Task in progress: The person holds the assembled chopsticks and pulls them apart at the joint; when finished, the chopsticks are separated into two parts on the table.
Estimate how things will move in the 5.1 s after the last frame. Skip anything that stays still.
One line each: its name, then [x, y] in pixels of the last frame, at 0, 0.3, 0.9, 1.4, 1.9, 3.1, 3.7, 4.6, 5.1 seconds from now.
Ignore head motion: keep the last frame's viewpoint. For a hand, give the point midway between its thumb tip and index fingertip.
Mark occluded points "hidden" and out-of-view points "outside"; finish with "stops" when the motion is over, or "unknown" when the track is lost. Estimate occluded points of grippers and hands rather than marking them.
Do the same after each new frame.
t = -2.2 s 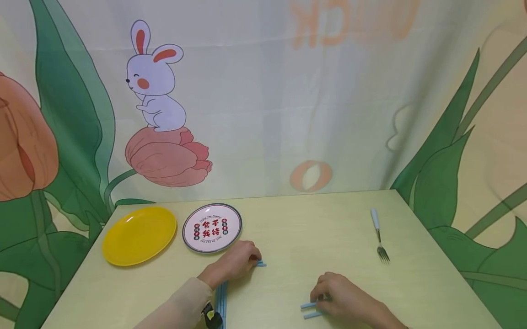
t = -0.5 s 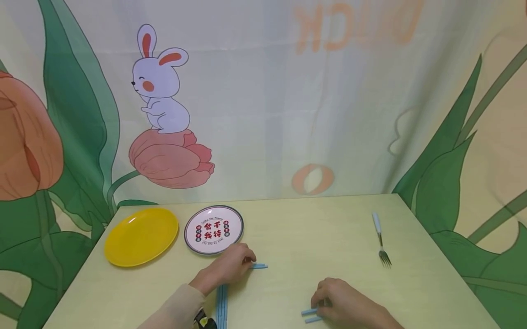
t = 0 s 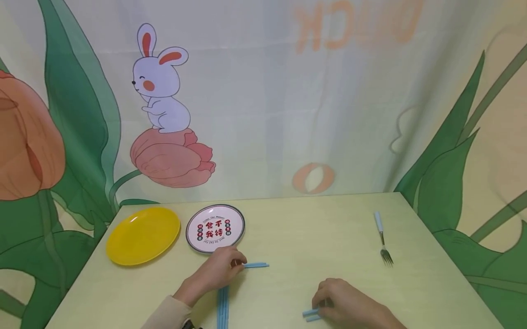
light blue chopstick tip half: [219, 316] [219, 316] [219, 316] [219, 316] [219, 316] [215, 323] [210, 323] [205, 320] [202, 316]
light blue assembled chopstick: [222, 302] [222, 302] [222, 302] [222, 302] [222, 302] [219, 304] [216, 305] [213, 305] [213, 309]
left hand: [247, 257] [241, 260] [234, 272] [230, 286] [228, 291] [223, 299] [219, 301] [213, 301] [212, 302]

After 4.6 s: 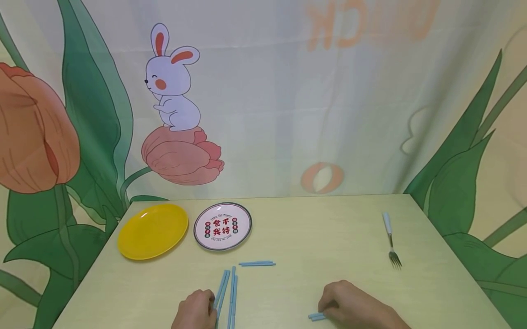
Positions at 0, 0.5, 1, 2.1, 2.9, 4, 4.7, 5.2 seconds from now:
light blue chopstick tip half: [212, 315] [210, 311] [208, 307] [212, 291] [224, 278] [239, 268] [247, 264] [255, 263]
light blue chopstick handle half: [221, 285] [220, 286] [219, 283] [229, 271] [244, 266] [261, 261] [270, 259] [277, 258]
light blue assembled chopstick: [221, 302] [217, 320] stops
left hand: [219, 298] [218, 299] [215, 296] [219, 280] [229, 270] [240, 261] [248, 257] [254, 255]
right hand: [316, 302] [315, 302] [315, 299] [314, 282] [310, 270] [305, 258] [300, 254] [295, 252]

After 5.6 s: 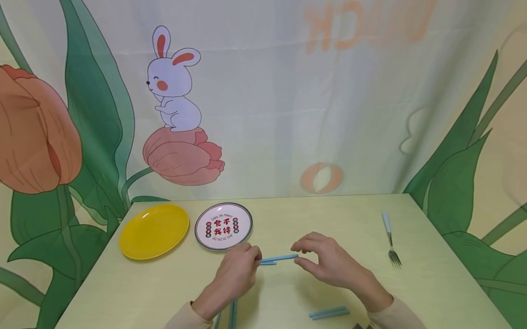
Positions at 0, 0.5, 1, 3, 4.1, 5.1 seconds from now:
light blue chopstick tip half: [261, 260] [264, 263] [267, 261] [239, 252] [245, 260] [250, 259]
light blue chopstick handle half: [283, 258] [287, 260] [290, 260] [323, 254] [321, 266] [324, 273]
left hand: [260, 254] [264, 255] [266, 254] [240, 245] [250, 252] [255, 251]
right hand: [292, 250] [288, 252] [285, 254] [317, 248] [313, 261] [316, 267]

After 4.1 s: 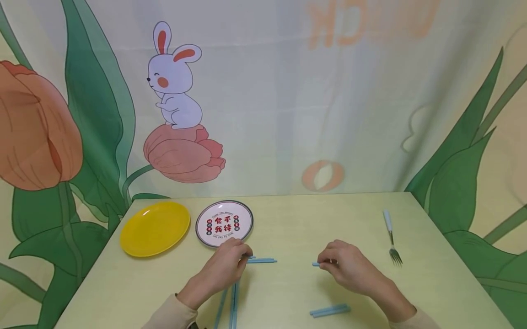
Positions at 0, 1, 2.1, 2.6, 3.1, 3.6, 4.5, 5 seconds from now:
light blue chopstick tip half: [246, 258] [251, 257] [255, 253] [257, 254] [259, 254] [260, 254] stops
light blue chopstick handle half: [322, 264] [325, 271] [326, 281] [322, 286] [324, 289] [326, 291] [326, 295] [328, 297]
left hand: [251, 250] [256, 249] [262, 248] [263, 248] [265, 248] stops
right hand: [314, 259] [317, 265] [318, 275] [315, 279] [317, 282] [317, 283] [319, 287] [320, 289]

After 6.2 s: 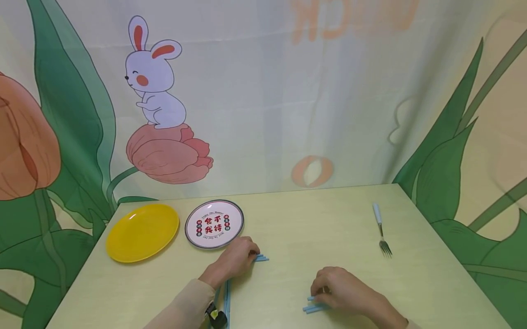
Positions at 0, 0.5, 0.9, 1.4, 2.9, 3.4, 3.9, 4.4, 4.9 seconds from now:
light blue chopstick tip half: [258, 256] [257, 256] [257, 256] [258, 257] [247, 257] stops
left hand: [259, 248] [258, 247] [258, 248] [258, 247] [245, 262] [235, 280] [223, 291] [217, 302] [213, 301]

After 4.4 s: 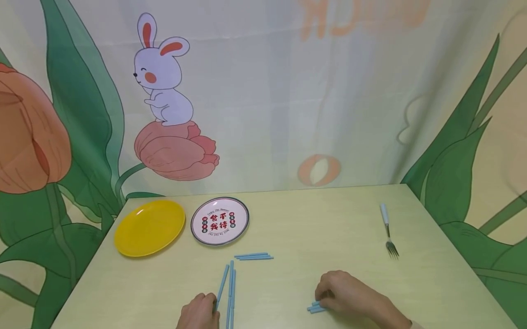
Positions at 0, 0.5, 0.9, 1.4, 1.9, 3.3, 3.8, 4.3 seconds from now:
light blue assembled chopstick: [219, 296] [216, 298] [212, 291] [215, 287] [226, 275] [256, 260] [262, 260] [263, 260]
left hand: [221, 299] [218, 297] [217, 287] [220, 275] [231, 263] [257, 245] [266, 244] [268, 244]
right hand: [314, 293] [312, 293] [312, 288] [309, 272] [304, 258] [287, 242] [282, 244] [281, 244]

